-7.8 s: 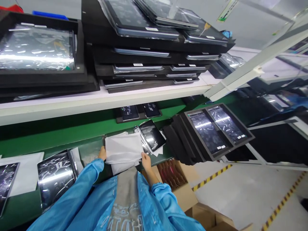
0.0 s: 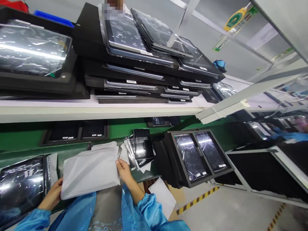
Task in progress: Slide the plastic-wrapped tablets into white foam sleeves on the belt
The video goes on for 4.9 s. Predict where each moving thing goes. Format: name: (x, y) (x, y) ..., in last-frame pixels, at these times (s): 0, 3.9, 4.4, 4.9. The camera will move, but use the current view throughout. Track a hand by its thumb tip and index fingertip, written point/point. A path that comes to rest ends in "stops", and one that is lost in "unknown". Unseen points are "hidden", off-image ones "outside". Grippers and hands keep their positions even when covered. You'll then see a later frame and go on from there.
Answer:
white foam sleeve: (90, 172) (154, 191) stops
left hand: (70, 182)/(68, 180) (100, 159)/(95, 156) (93, 170)/(91, 169) (92, 173)/(91, 174)
right hand: (117, 161)/(113, 165) (154, 152)/(156, 157) (150, 151)/(150, 149) (108, 164)/(112, 161)

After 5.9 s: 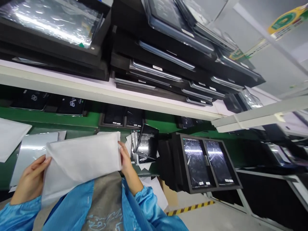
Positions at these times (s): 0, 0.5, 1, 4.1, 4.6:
white foam sleeve: (82, 164) (101, 166) (104, 169) (99, 158) (99, 158)
left hand: (56, 160)/(52, 155) (75, 166)/(74, 164) (88, 165)/(88, 168) (104, 133)/(101, 131) (153, 133)/(150, 132)
right hand: (119, 150)/(116, 147) (129, 153)/(124, 153) unknown

